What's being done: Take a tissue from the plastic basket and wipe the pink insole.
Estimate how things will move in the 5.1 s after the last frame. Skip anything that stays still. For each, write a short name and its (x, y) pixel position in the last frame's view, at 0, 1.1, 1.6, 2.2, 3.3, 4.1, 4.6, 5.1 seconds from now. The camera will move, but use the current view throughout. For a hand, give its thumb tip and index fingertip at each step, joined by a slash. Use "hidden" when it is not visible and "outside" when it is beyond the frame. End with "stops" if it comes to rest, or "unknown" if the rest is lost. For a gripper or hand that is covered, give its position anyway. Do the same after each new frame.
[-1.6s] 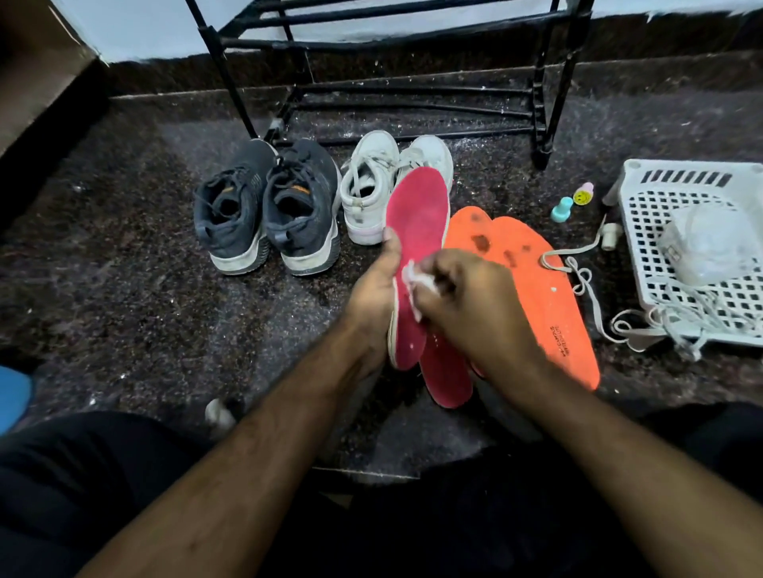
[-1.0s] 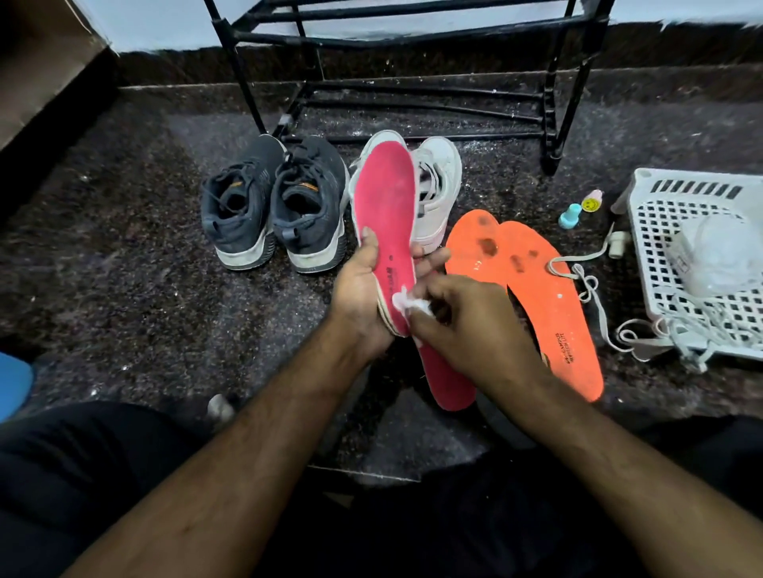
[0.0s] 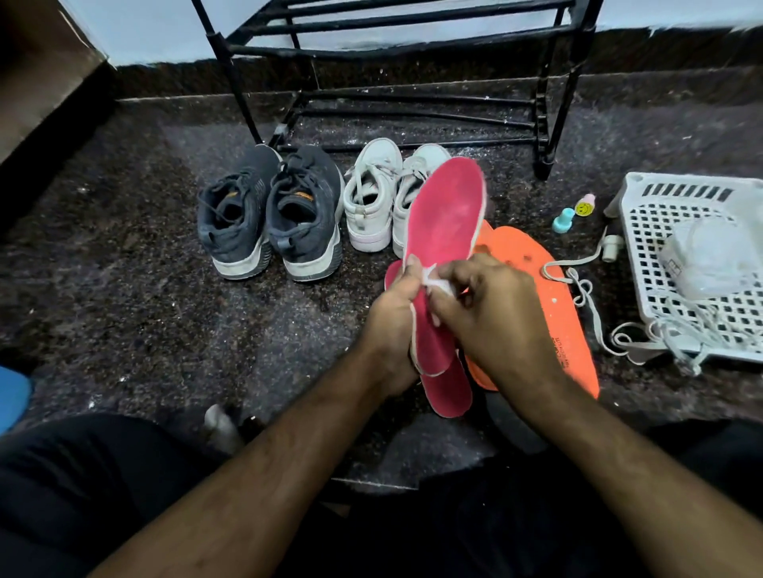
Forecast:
pink insole: (439, 260) (412, 291) (431, 312) (442, 317) (438, 319) (438, 331) (425, 332) (424, 327)
crumpled white tissue: (436, 284) (418, 311) (444, 271) (477, 236) (481, 249) (465, 255) (430, 291) (439, 279)
left hand: (415, 265)/(472, 282) (415, 255)/(452, 273) (432, 297)/(470, 284) (440, 293)/(480, 300) (430, 264)/(474, 288) (434, 266)/(472, 284) (414, 255)/(466, 280) (404, 253)/(460, 279)
right hand: (433, 291)/(427, 284) (414, 317)/(414, 314) (443, 280)/(436, 270) (479, 241)/(476, 230) (477, 250)/(481, 247) (459, 257)/(461, 252) (421, 298)/(416, 290) (432, 286)/(428, 278)

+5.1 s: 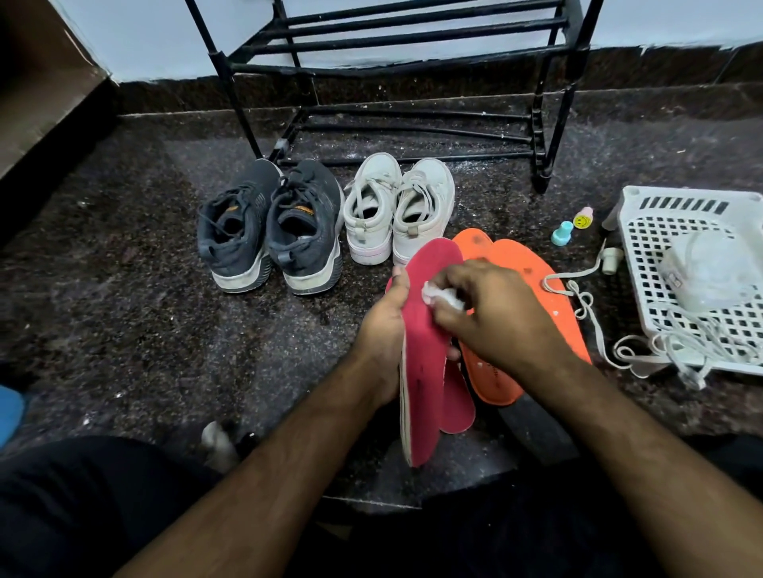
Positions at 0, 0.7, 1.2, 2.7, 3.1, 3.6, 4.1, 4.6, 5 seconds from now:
pink insole: (426, 343) (386, 316) (377, 347) (335, 365) stops
pink insole: (454, 384) (454, 384) (454, 384) (417, 393) (412, 401) (400, 426) (413, 371) (417, 377) (428, 387)
crumpled white tissue: (440, 294) (424, 323) (412, 346) (446, 330) (449, 324) (445, 321) (442, 304) (433, 335) (437, 328)
left hand: (405, 268)/(461, 294) (351, 263)/(402, 273) (365, 307)/(361, 307) (413, 341)/(393, 333) (411, 342)/(409, 329) (371, 284)/(445, 313) (379, 272)/(464, 292) (392, 271)/(454, 307) (405, 278)/(473, 310)
right hand: (433, 301)/(429, 293) (417, 330)/(419, 323) (390, 354)/(398, 336) (443, 340)/(446, 325) (436, 336)/(441, 323) (433, 335)/(437, 312) (435, 311)/(438, 302) (425, 337)/(431, 340) (427, 331)/(430, 333)

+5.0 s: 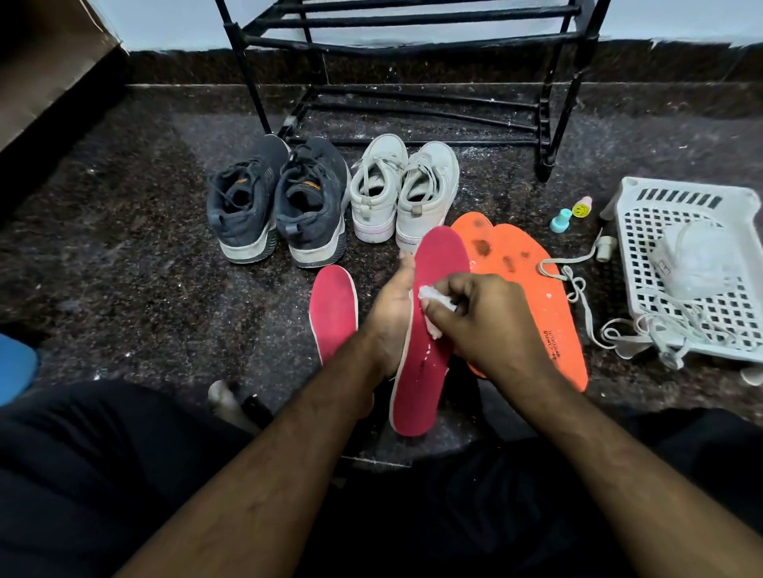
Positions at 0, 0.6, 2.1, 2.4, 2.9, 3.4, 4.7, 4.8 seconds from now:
pink insole: (427, 330) (443, 332) (423, 319) (441, 326) (434, 322) (433, 325) (442, 326) (447, 327)
crumpled white tissue: (435, 299) (457, 254) (426, 284) (458, 254) (438, 262) (429, 267) (457, 275) (466, 253)
left hand: (407, 252)/(470, 285) (422, 257)/(481, 287) (398, 246)/(464, 268) (417, 252)/(474, 282) (406, 252)/(467, 277) (415, 251)/(476, 279) stops
right hand: (426, 302)/(429, 304) (450, 249)/(453, 252) (423, 288)/(419, 280) (459, 256)/(459, 249) (439, 269)/(439, 262) (430, 272)/(433, 265) (457, 275)/(461, 271) (466, 257)/(470, 251)

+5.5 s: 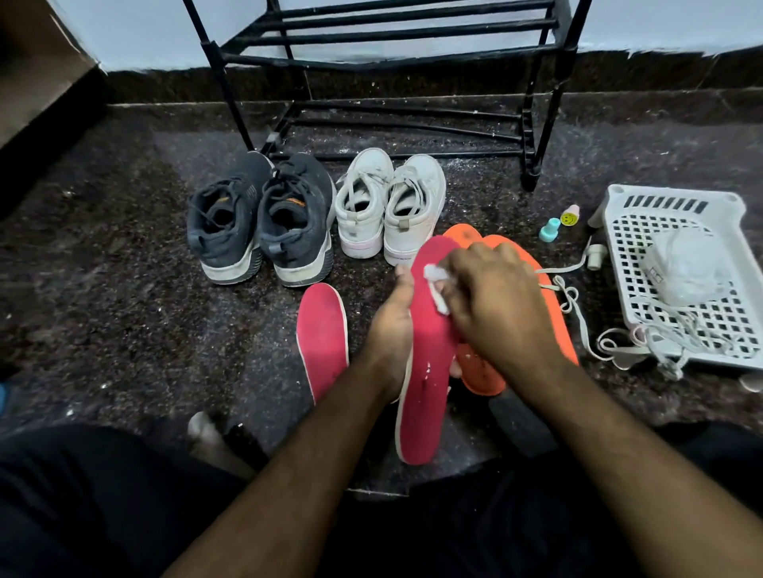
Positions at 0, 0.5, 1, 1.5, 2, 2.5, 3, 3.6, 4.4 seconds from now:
pink insole: (430, 344) (436, 343) (416, 339) (426, 348) (421, 329) (438, 302) (410, 287) (422, 282) (399, 278)
crumpled white tissue: (436, 280) (453, 261) (421, 316) (426, 312) (443, 297) (462, 273) (421, 333) (427, 307) (403, 328)
left hand: (402, 270)/(463, 303) (404, 266)/(466, 291) (396, 255)/(435, 280) (416, 258)/(446, 289) (383, 256)/(445, 281) (432, 267)/(466, 289) (387, 262)/(450, 281) (405, 269)/(468, 293) (375, 260)/(442, 266)
right hand: (440, 280)/(445, 273) (458, 264)/(460, 260) (431, 327)/(427, 318) (434, 317)/(437, 310) (444, 300)/(448, 294) (451, 276)/(453, 269) (418, 336)/(411, 335) (424, 309)/(424, 305) (407, 338)/(401, 336)

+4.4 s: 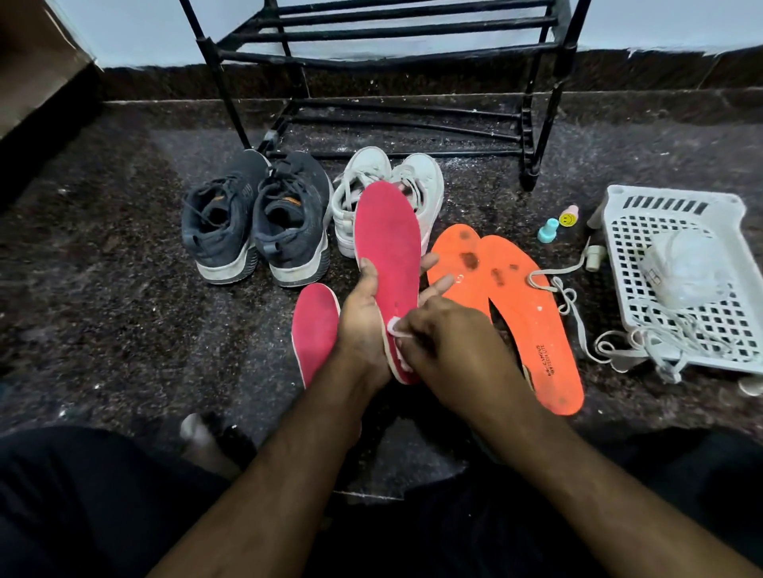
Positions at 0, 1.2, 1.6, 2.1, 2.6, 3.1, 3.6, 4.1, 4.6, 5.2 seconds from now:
pink insole: (395, 279) (428, 291) (419, 283) (416, 289) (411, 284) (431, 297) (435, 337) (431, 340) (449, 348) (431, 342)
crumpled white tissue: (398, 330) (425, 285) (436, 287) (423, 303) (414, 316) (444, 267) (438, 282) (428, 305) (462, 249) (422, 297)
left hand: (370, 261)/(438, 267) (408, 274)/(461, 284) (398, 267)/(460, 282) (397, 271)/(459, 283) (385, 266)/(446, 275) (416, 279)/(458, 280) (417, 276)/(464, 296) (420, 278)/(463, 300) (413, 278)/(485, 312) (416, 272)/(468, 286)
right hand: (402, 340)/(396, 338) (427, 293)/(424, 286) (439, 298)/(434, 289) (429, 312)/(422, 301) (423, 324)/(418, 315) (449, 274)/(453, 265) (446, 288)/(441, 281) (433, 306)/(433, 304) (463, 252)/(465, 245) (428, 304)/(423, 292)

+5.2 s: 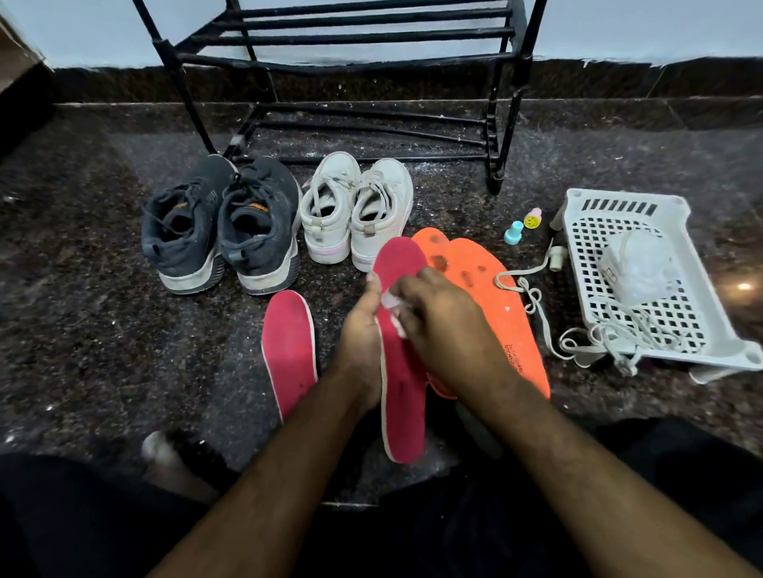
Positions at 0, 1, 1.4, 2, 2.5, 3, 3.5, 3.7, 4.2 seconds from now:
pink insole: (402, 348) (426, 369) (413, 356) (404, 348) (404, 349) (376, 337) (388, 339) (380, 335) (382, 291)
crumpled white tissue: (392, 304) (421, 271) (406, 291) (419, 301) (400, 304) (372, 349) (395, 319) (375, 341) (398, 310)
left hand: (386, 279)/(436, 292) (400, 287)/(461, 301) (380, 280)/(440, 293) (367, 269)/(426, 297) (367, 269)/(428, 291) (330, 264)/(396, 283) (347, 259)/(407, 283) (340, 262)/(403, 284) (371, 255)/(416, 281)
right hand: (398, 311)/(393, 299) (423, 275)/(423, 264) (407, 296)/(407, 290) (413, 303)/(416, 299) (400, 310)/(395, 300) (372, 357)/(365, 354) (394, 324)/(393, 313) (374, 344)/(371, 339) (391, 314)/(396, 310)

